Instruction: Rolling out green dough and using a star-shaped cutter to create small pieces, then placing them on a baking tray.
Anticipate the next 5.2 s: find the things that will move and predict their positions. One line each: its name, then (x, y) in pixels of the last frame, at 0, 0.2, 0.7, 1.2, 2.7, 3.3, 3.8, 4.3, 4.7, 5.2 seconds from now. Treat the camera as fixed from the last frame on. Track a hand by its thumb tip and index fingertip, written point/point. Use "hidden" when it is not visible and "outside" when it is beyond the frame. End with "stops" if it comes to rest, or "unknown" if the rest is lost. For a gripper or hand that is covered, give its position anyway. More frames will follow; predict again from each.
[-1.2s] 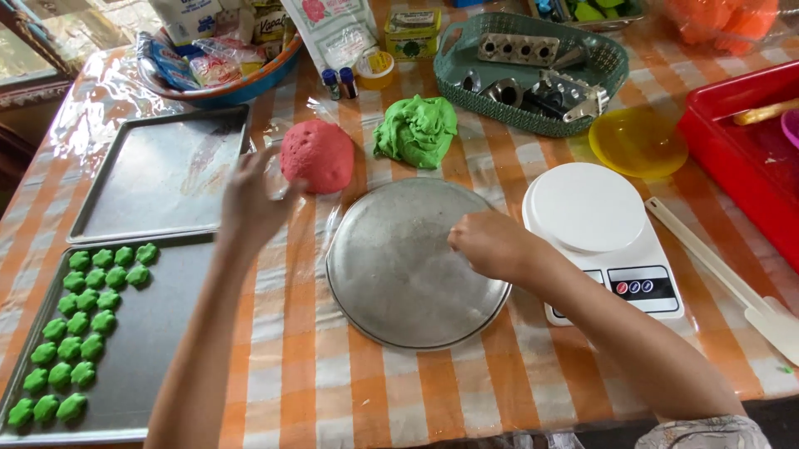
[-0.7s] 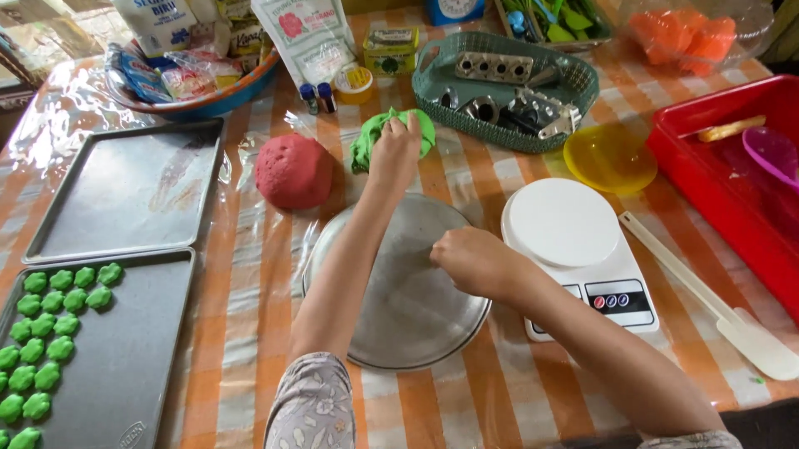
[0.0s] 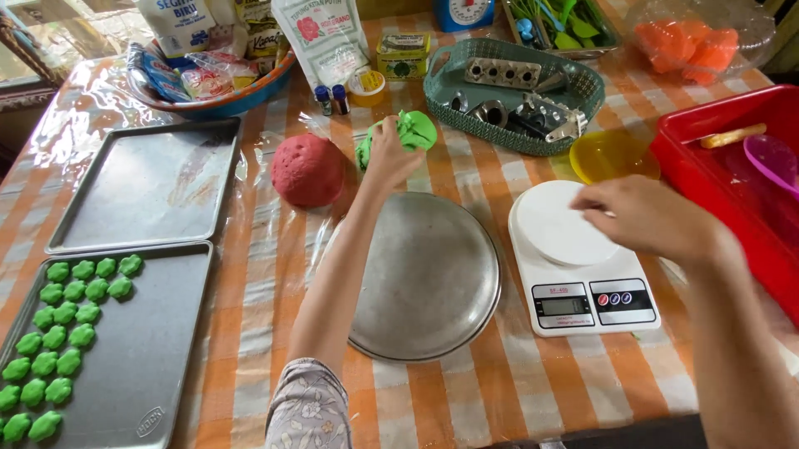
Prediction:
white plastic spatula: (705, 297) (705, 297) (711, 293) (720, 229) (427, 114) (446, 93) (433, 116) (418, 83) (410, 120) (419, 72)
left hand: (421, 150)/(401, 122) (429, 164)/(424, 117) (396, 153)/(400, 129) (432, 164)/(419, 110) (419, 185)/(411, 166) (421, 174)/(406, 149) (406, 186)/(398, 158) (404, 175)/(392, 155) (394, 174)/(387, 157) (410, 178)/(386, 159)
right hand: (583, 211)/(570, 208) (673, 274)/(690, 250) (725, 308)/(732, 303) (715, 188)/(682, 175) (423, 138)/(422, 140) (426, 113)/(430, 116) (423, 144)/(422, 147) (401, 113)/(400, 115) (407, 143)/(404, 140) (410, 96)/(404, 105)

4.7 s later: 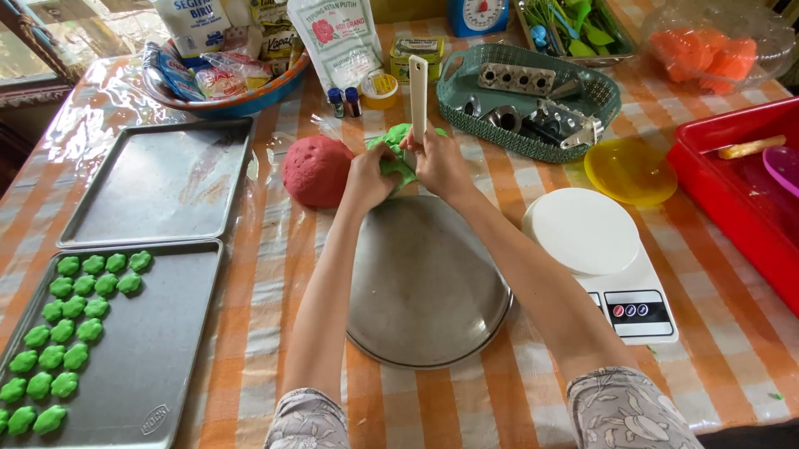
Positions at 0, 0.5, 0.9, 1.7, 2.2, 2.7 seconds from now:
white plastic spatula: (418, 122) (428, 76) (400, 91) (451, 113) (444, 238) (534, 122)
round metal plate: (422, 281) (422, 281) (422, 281) (422, 281) (417, 288) (418, 330)
left hand: (401, 176)/(394, 160) (417, 181)/(393, 161) (395, 183)/(385, 164) (385, 178)/(394, 167) (420, 259)/(410, 225) (423, 200)/(395, 163)
right hand: (414, 146)/(412, 143) (418, 99)/(412, 107) (389, 117)/(382, 117) (435, 161)/(435, 159) (455, 233)/(432, 218) (477, 163)/(464, 161)

